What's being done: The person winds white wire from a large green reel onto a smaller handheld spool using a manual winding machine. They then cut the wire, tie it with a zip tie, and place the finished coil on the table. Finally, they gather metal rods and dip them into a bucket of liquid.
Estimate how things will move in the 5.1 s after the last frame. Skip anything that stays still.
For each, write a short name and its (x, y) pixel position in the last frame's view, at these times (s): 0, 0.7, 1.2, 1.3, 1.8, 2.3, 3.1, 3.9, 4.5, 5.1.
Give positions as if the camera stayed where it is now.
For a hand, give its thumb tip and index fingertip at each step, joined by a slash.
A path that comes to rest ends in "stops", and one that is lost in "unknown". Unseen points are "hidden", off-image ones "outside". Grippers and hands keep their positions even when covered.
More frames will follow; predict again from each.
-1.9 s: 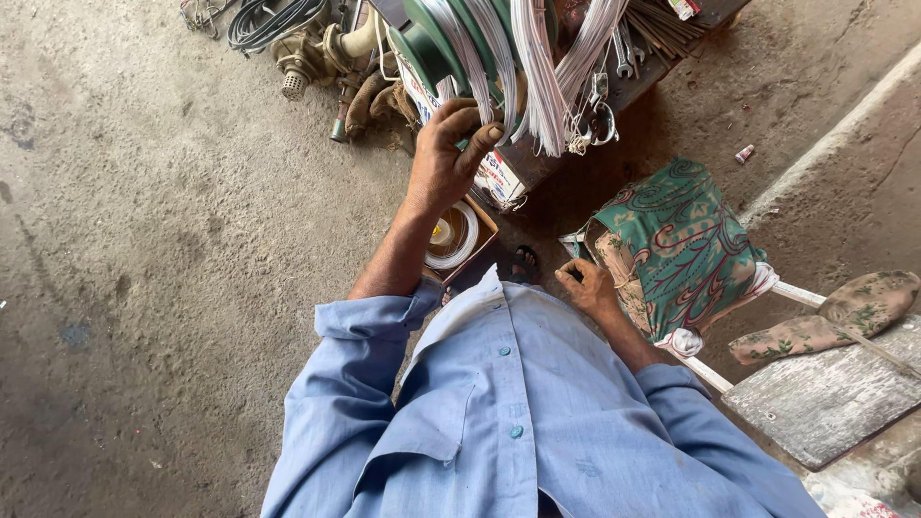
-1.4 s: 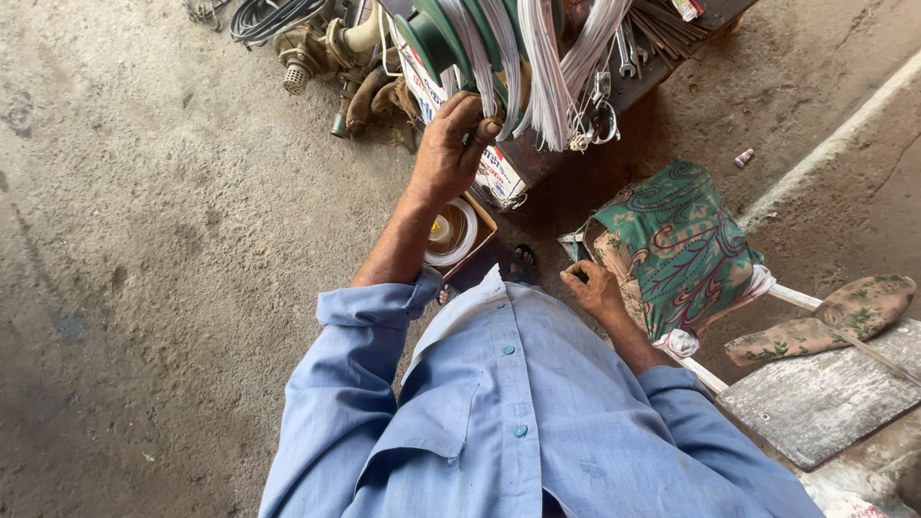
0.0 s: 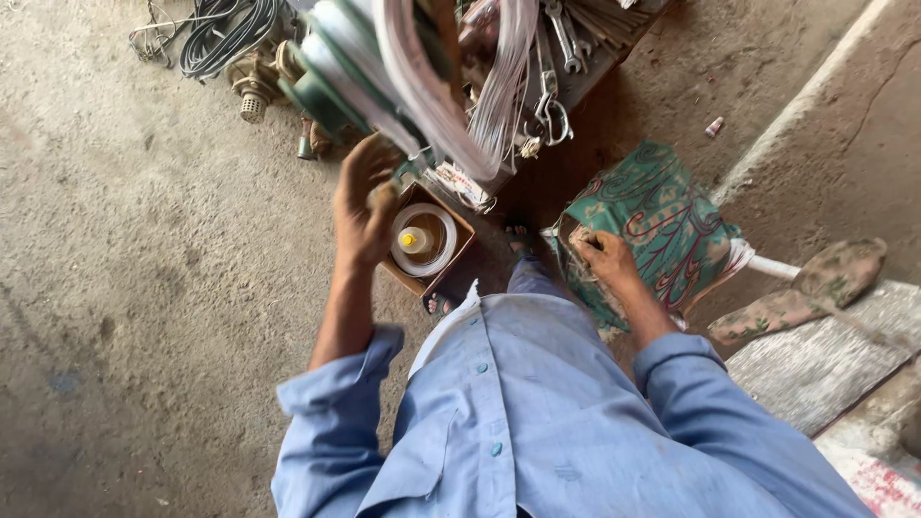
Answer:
left hand: (390, 184)/(373, 139) (361, 263)/(364, 246) (398, 260)/(410, 254) (406, 262)/(418, 258) (437, 254)/(445, 253) (483, 249)/(494, 261) (496, 235)/(507, 248) (497, 230)/(499, 244) (522, 237)/(524, 252) (511, 222)/(512, 241)
right hand: (571, 239)/(577, 244) (566, 121)/(571, 127) (599, 112)/(601, 119) (606, 90)/(607, 96) outside outside outside outside outside outside

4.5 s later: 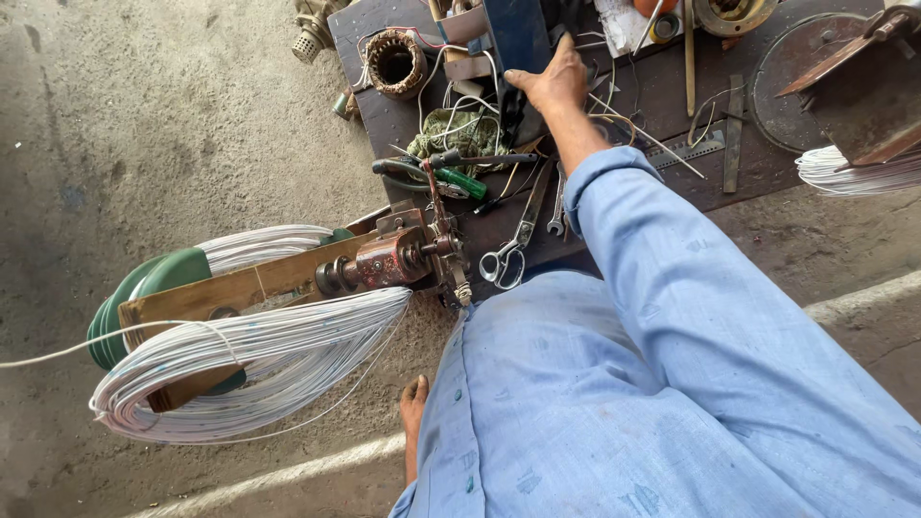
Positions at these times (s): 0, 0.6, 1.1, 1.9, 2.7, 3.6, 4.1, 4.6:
blue rectangular power bank: (518, 35) (459, 90) (461, 102) stops
bundle of black straps: (530, 104) (502, 74) (505, 104) stops
bent white wire scraps: (583, 125) (570, 151) stops
left hand: (423, 355)/(427, 360) (421, 337)/(424, 343) (428, 344)/(432, 350) (421, 330)/(426, 336) (419, 335)/(422, 342) (416, 334)/(419, 343) (412, 326)/(415, 335) (401, 312)/(402, 319)
right hand: (495, 66)/(571, 16) (462, 96)/(490, 104) (507, 63)/(541, 9) (572, 39)/outside (579, 30)/(582, 15) outside outside (594, 74)/(603, 77)

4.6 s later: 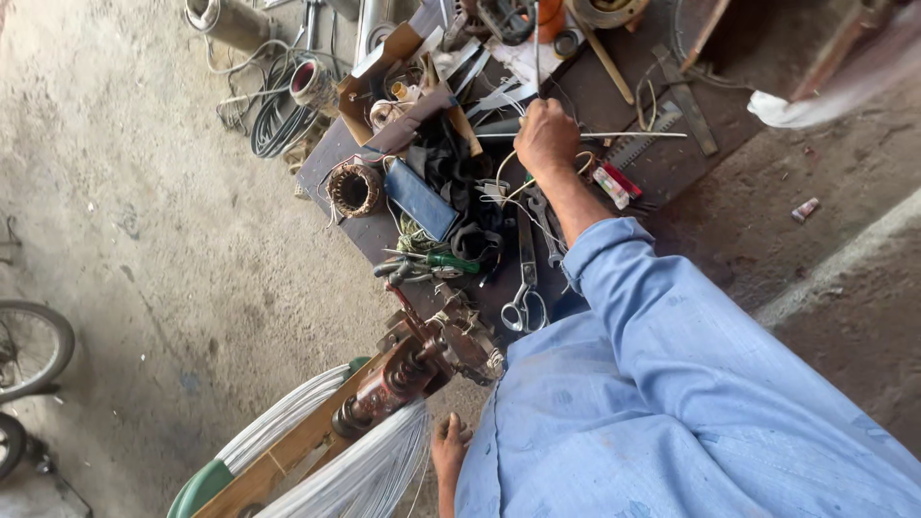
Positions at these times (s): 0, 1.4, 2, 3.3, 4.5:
coil of white wire: (360, 468) (360, 468) (360, 468) (360, 468) outside
short tie wire: (538, 86) (505, 391) (515, 430) outside hidden
left hand: (453, 395)/(459, 400) (500, 441)/(488, 395) (496, 433)/(507, 428) outside outside
right hand: (523, 113)/(532, 111) (528, 370)/(525, 370) (540, 276)/(541, 272) outside (408, 467)/(408, 462)

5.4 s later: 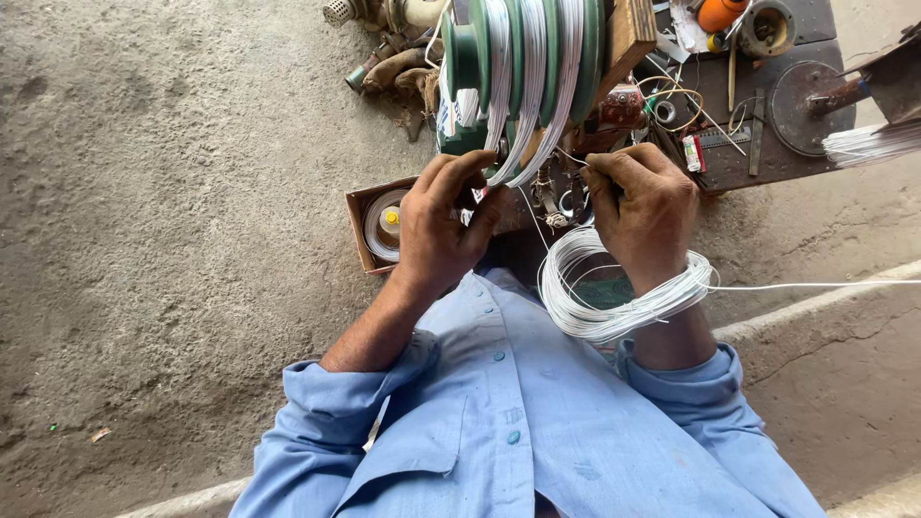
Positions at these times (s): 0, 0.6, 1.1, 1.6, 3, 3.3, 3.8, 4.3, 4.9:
coil of white wire: (622, 283) (621, 268) (618, 270) (610, 273) (616, 273) (606, 272) (610, 277) (619, 281) (607, 287)
short tie wire: (570, 157) (566, 148) (547, 157) (545, 170) (550, 156) (541, 153) (553, 153) (539, 155) (541, 155)
left hand: (508, 195)/(498, 154) (523, 170)/(536, 137) (535, 188)/(541, 172) (550, 178)/(546, 157) (535, 163)/(534, 129) (530, 165)/(531, 130) (532, 164)/(533, 129) (531, 160)/(531, 126) (526, 219)/(495, 196)
right hand: (585, 166)/(592, 156) (589, 155)/(586, 141) (560, 161)/(567, 148) (554, 184)/(556, 167) (558, 173)/(565, 156) (554, 150)/(542, 152) (551, 178)/(557, 148) (545, 169)/(553, 160) (576, 140)/(556, 161)

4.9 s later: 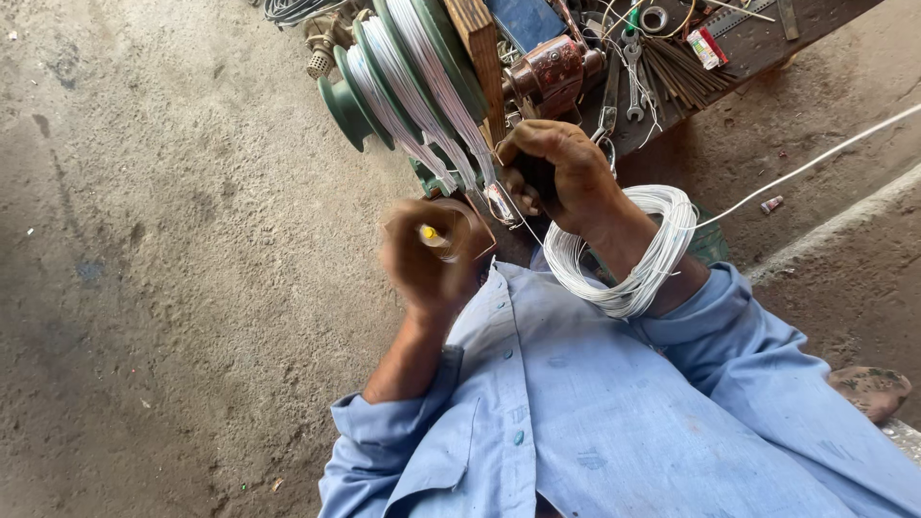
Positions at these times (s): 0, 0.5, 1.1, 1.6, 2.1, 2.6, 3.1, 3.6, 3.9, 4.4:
coil of white wire: (620, 250) (619, 250) (635, 242) (664, 243) (597, 220) (580, 192) (571, 190) (561, 211) (561, 228) (560, 203)
left hand: (496, 223)/(457, 213) (651, 325)/(600, 288) (656, 283)/(635, 259) (658, 270)/(645, 250) (603, 270)/(598, 247) (587, 250)/(586, 227) (582, 238)/(578, 217) (563, 271)/(557, 247) (552, 288)/(545, 264) (569, 249)/(561, 227)
right hand: (520, 124)/(510, 151) (568, 91)/(565, 118) (590, 97)/(588, 109) (635, 213)/(600, 218) (703, 90)/(701, 93) outside outside outside outside outside

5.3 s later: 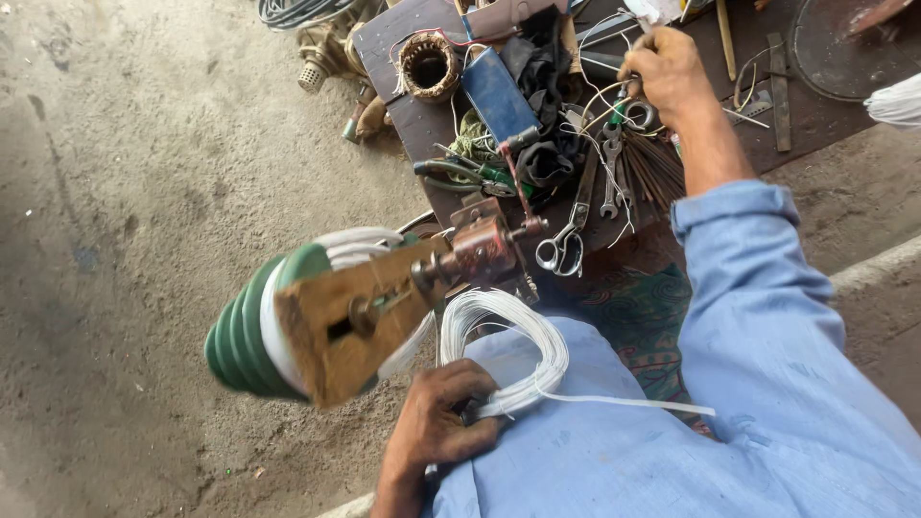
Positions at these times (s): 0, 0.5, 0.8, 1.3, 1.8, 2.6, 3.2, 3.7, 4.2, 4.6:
coil of white wire: (504, 353) (462, 385) (504, 436) (517, 456) (542, 435) (502, 450) (479, 458) (472, 456) (464, 461) (466, 460)
short tie wire: (633, 43) hidden hidden hidden (408, 383) (421, 330) (435, 319) (414, 331) (421, 332) (423, 326)
left hand: (494, 423)/(493, 395) (494, 433)/(483, 400) (523, 495)/(516, 461) (528, 516)/(523, 467) (401, 402)/(393, 393) (383, 341)/(381, 289) (404, 317)/(410, 290) (379, 327)/(379, 290) (373, 335)/(387, 293) (395, 331)/(401, 303)
right hand: (634, 52)/(633, 53) (588, 379)/(585, 371) (499, 380)/(495, 352) (439, 362)/(438, 358) (428, 389)/(422, 380) (423, 340)/(434, 337) (413, 341)/(422, 344) stops

